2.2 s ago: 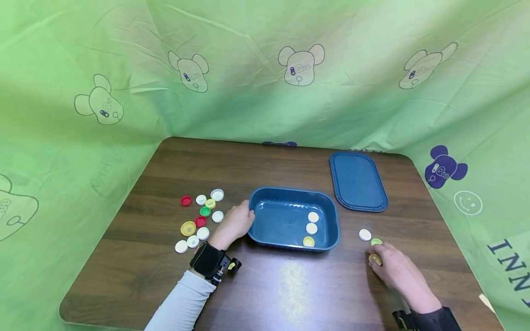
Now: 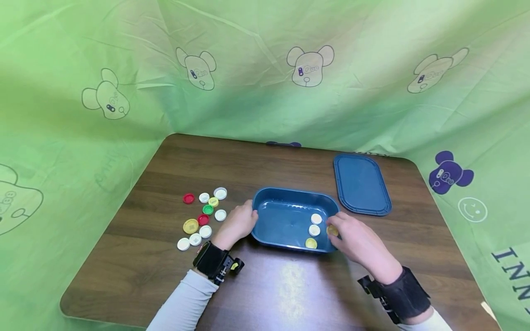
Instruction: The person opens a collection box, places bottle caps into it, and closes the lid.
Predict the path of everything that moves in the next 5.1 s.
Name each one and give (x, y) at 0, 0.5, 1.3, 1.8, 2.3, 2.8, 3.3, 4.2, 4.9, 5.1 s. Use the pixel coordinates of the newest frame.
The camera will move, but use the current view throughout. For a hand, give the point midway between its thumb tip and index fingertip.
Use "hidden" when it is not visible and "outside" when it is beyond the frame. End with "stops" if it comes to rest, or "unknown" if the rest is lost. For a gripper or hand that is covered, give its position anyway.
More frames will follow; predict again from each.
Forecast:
right hand: (331, 235) (325, 237) (325, 239) (336, 235) (359, 237) (377, 247) (385, 251) stops

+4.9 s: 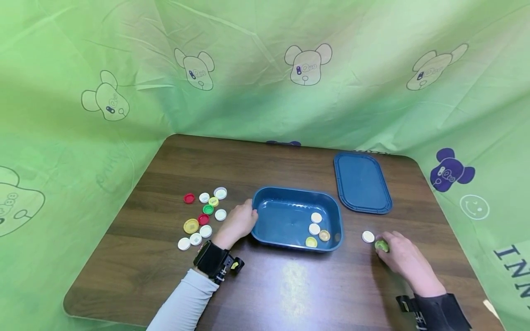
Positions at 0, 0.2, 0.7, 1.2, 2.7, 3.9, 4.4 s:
light green bottle cap: (382, 246) (381, 244) (371, 235) (345, 224) (303, 231) (297, 227) (297, 227)
right hand: (383, 249) (383, 248) (373, 239) (344, 228) (300, 235) (314, 232) (339, 229)

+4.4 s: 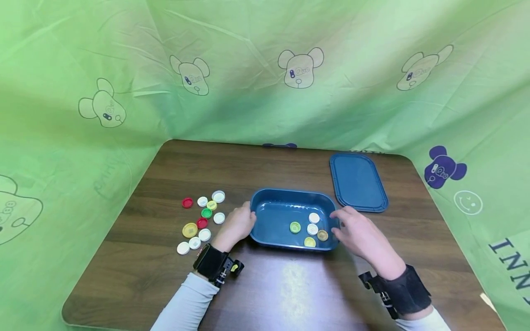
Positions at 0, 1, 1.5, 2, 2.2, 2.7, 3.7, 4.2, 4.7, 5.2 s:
white bottle cap: (364, 235) (364, 235) (366, 234) (364, 234) (365, 234) (365, 231) (334, 218) (309, 227) (301, 231) (299, 232)
right hand: (335, 227) (370, 235) (367, 236) (367, 238) (368, 239) (367, 235) (334, 222) (307, 232) (299, 235) (295, 235)

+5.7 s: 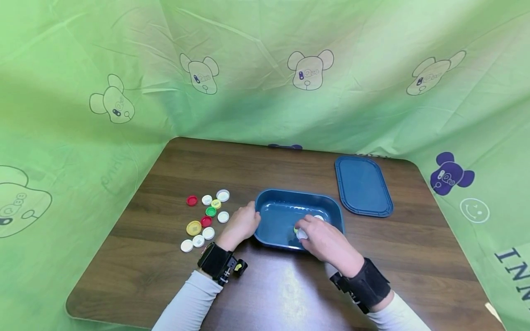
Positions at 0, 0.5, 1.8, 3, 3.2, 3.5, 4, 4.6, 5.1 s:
left hand: (256, 213) (256, 212) (256, 212) (256, 212) (256, 212) (256, 212) (257, 211) (252, 207) (238, 220)
right hand: (300, 238) (306, 234) (340, 218) (342, 219) stops

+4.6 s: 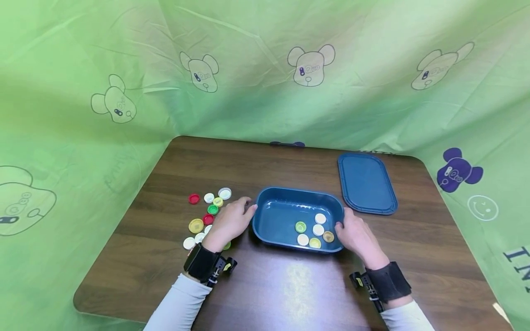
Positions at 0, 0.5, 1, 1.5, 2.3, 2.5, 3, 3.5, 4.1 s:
left hand: (252, 206) (239, 219) (219, 227) (194, 232) (188, 229) (190, 228) (192, 226) stops

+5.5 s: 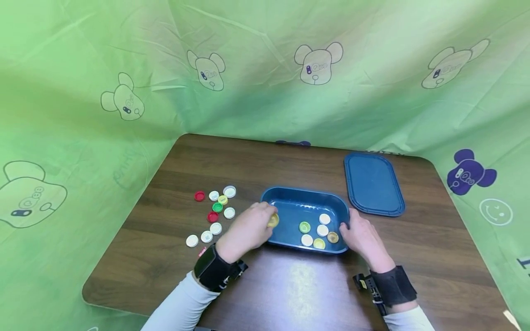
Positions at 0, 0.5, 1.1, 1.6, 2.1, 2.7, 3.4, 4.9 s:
large golden bottle cap: (272, 221) (290, 229) (292, 234) stops
white bottle cap: (192, 241) (192, 241) (192, 241) (192, 241) hidden hidden (194, 240) (272, 224)
left hand: (273, 223) (294, 233) (297, 231) (281, 221) (234, 213) (201, 231) (193, 244) (274, 228)

